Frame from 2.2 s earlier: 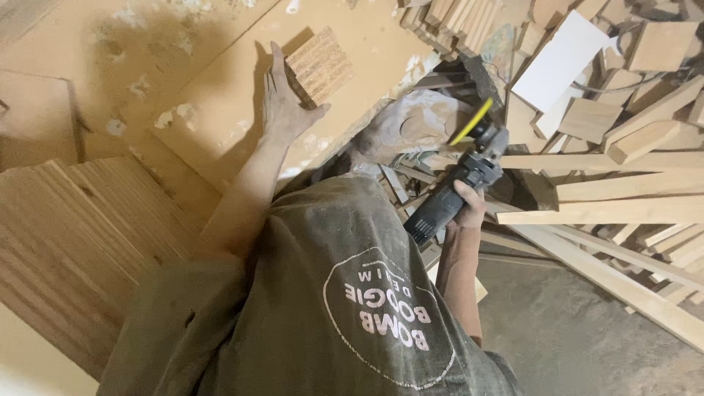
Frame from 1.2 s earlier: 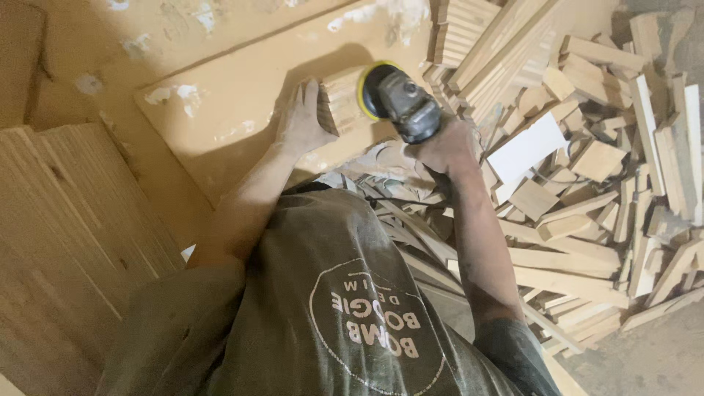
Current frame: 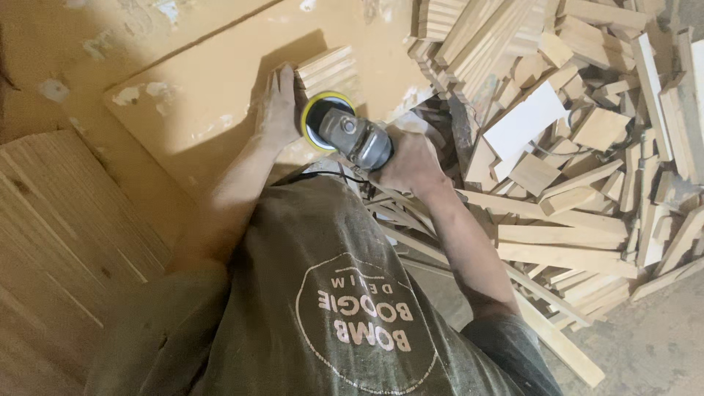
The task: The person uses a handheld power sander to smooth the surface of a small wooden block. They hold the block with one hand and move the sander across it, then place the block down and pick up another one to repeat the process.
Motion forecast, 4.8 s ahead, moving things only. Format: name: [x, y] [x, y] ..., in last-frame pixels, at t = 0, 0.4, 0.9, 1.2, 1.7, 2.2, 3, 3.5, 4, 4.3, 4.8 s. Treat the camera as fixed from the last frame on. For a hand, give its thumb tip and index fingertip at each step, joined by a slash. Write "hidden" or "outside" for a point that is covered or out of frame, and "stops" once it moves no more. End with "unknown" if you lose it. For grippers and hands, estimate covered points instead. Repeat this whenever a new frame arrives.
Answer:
handheld power sander with yellow disc: [356, 137] [375, 131] [360, 133] [396, 94] [390, 91] [421, 119] [435, 188] [402, 150] [334, 111] [376, 83] [390, 78]
small block of stacked wooden squares: [328, 81] [327, 81] [327, 82] [329, 85] [328, 87] [327, 83] [324, 72] [315, 76] [320, 76] [318, 84] [318, 81]
left hand: [310, 109]/[292, 65] [318, 126]/[290, 67] [314, 109]/[290, 67] [321, 121]/[294, 68] [319, 124]/[293, 67] [321, 118]/[286, 63] [322, 111]/[271, 43] [309, 114]/[269, 58] [316, 118]/[278, 69] [313, 122]/[278, 66] [311, 117]/[279, 68]
right hand: [371, 175]/[380, 147] [392, 177]/[399, 138] [383, 177]/[387, 156] [404, 141]/[416, 114] [396, 138]/[408, 108] [412, 154]/[428, 148] [425, 198]/[424, 184] [389, 182]/[397, 169] [350, 153]/[360, 121] [381, 126]/[392, 100] [392, 121]/[400, 86]

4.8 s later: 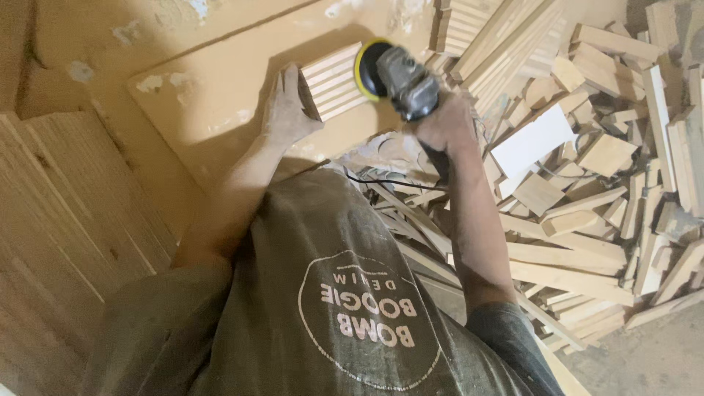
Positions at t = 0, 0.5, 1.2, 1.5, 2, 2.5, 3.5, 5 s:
handheld power sander with yellow disc: [407, 86] [356, 132] [376, 95] [429, 91] [437, 180] [443, 193] [363, 109] [400, 122]
small block of stacked wooden squares: [336, 84] [337, 81] [325, 79] [334, 77] [345, 73] [330, 84] stops
left hand: [325, 118]/[299, 68] [314, 107]/[295, 64] [323, 118]/[288, 61] [323, 118]/[293, 65] [358, 104]/[346, 26] [327, 121]/[294, 66] stops
right hand: [405, 128]/[416, 95] [381, 178]/[381, 147] [378, 135]/[388, 104] [414, 125]/[428, 125] [426, 188]/[429, 176] [435, 205]/[434, 191] [378, 151]/[389, 121] [415, 169]/[420, 137]

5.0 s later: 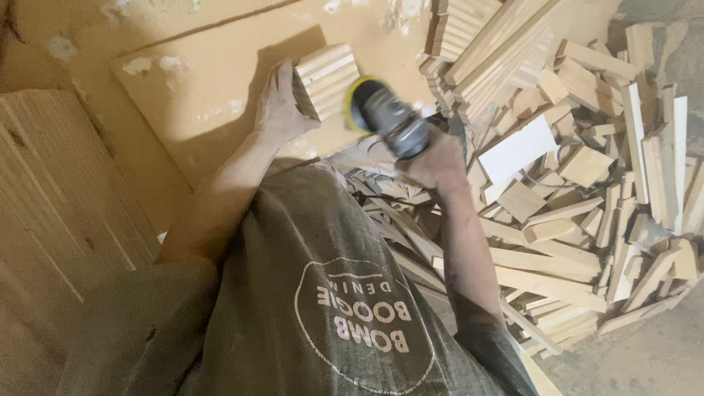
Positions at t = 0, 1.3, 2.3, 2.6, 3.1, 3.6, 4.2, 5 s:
handheld power sander with yellow disc: [394, 121] [417, 103] [396, 168] [374, 141] [378, 91] [389, 82] [379, 103] [412, 143]
small block of stacked wooden squares: [329, 81] [330, 80] [320, 91] stops
left hand: [321, 122]/[293, 61] [322, 115]/[284, 51] [312, 124]/[268, 59] [306, 126]/[273, 64] [306, 129]/[279, 70] [308, 128]/[281, 71] [307, 124]/[277, 68] [313, 126]/[270, 58]
right hand: [407, 169]/[413, 137] [398, 137]/[409, 127] [377, 192]/[383, 186] [372, 177]/[386, 168] [381, 131]/[395, 117] [392, 122]/[409, 110] [382, 146]/[395, 119] [395, 168]/[402, 163]

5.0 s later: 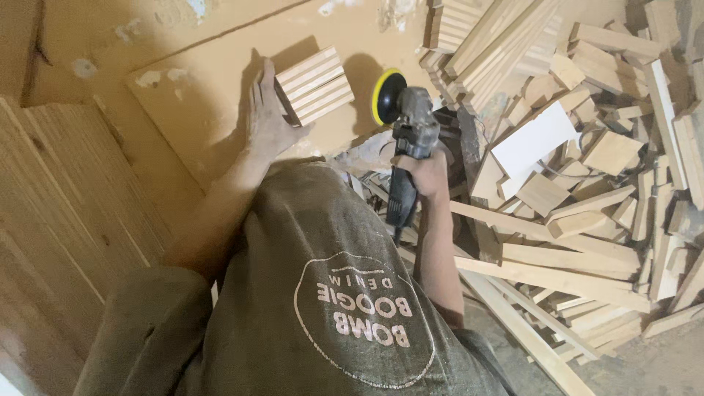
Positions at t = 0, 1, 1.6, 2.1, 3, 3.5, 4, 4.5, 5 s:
handheld power sander with yellow disc: [411, 134] [407, 156] [432, 159] [460, 176] [471, 219] [464, 203] [451, 177] [375, 112] [386, 88]
small block of stacked wooden squares: [313, 87] [316, 89] [175, 82] [158, 98] [150, 98] stops
small block of stacked wooden squares: hidden hidden hidden hidden hidden [359, 49] [328, 85] stops
left hand: [312, 125]/[266, 62] [317, 131]/[274, 72] [154, 73]/[150, 71] [120, 73]/[78, 69] outside [345, 96]/[357, 3] [326, 130]/[285, 50] [313, 124]/[286, 65] [315, 125]/[288, 66]
right hand: [395, 161]/[403, 156] [389, 182]/[397, 179] [418, 176]/[413, 164] [444, 185]/[448, 166] [453, 226]/[463, 209] [451, 212]/[455, 193] [429, 195]/[428, 186] [379, 154]/[395, 138] [393, 132]/[406, 107]

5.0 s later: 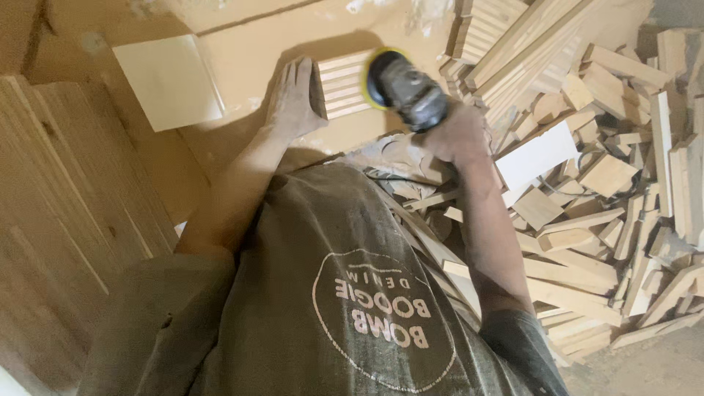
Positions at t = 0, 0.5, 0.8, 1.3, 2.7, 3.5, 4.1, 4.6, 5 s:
handheld power sander with yellow disc: [411, 95] [405, 88] [386, 137] [400, 125] [428, 175] [429, 170] [365, 119] [356, 103] [398, 99]
left hand: [331, 121]/[310, 58] [327, 118]/[308, 61] [336, 122]/[308, 58] [327, 116]/[308, 61] [366, 115]/[352, 42] [335, 121]/[307, 59] [333, 109]/[311, 62] [335, 118]/[313, 64] [334, 122]/[312, 63]
right hand: [414, 140]/[428, 115] [409, 130]/[424, 108] [404, 184]/[407, 143] [419, 172]/[420, 138] [414, 187]/[415, 188] [409, 191]/[419, 188] [386, 165]/[391, 138] [375, 148]/[388, 119] [406, 148]/[416, 123]

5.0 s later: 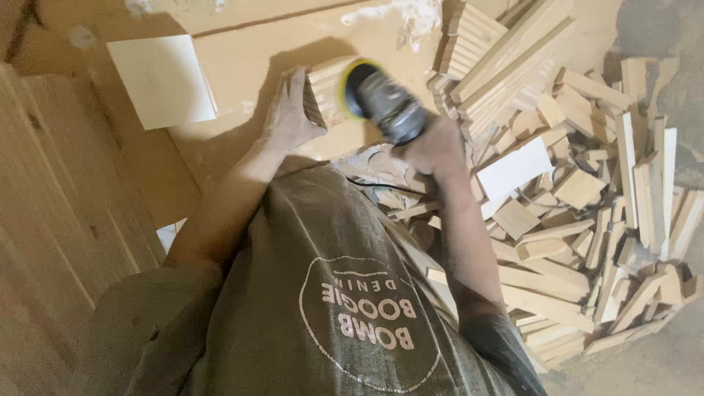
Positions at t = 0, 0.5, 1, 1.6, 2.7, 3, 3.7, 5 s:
handheld power sander with yellow disc: [389, 107] [379, 117] [378, 136] [362, 115] [416, 161] [429, 182] [389, 149] [414, 133]
left hand: [326, 128]/[307, 69] [327, 126]/[305, 67] [327, 127]/[306, 65] [329, 124]/[304, 65] [354, 129]/[335, 55] [359, 116]/[367, 37] [327, 128]/[300, 63] [326, 129]/[305, 74]
right hand: [396, 154]/[406, 130] [391, 164]/[398, 130] [387, 179]/[397, 156] [386, 162]/[387, 134] [402, 176]/[402, 164] [415, 194]/[415, 185] [383, 189]/[401, 172] [415, 171]/[430, 163]

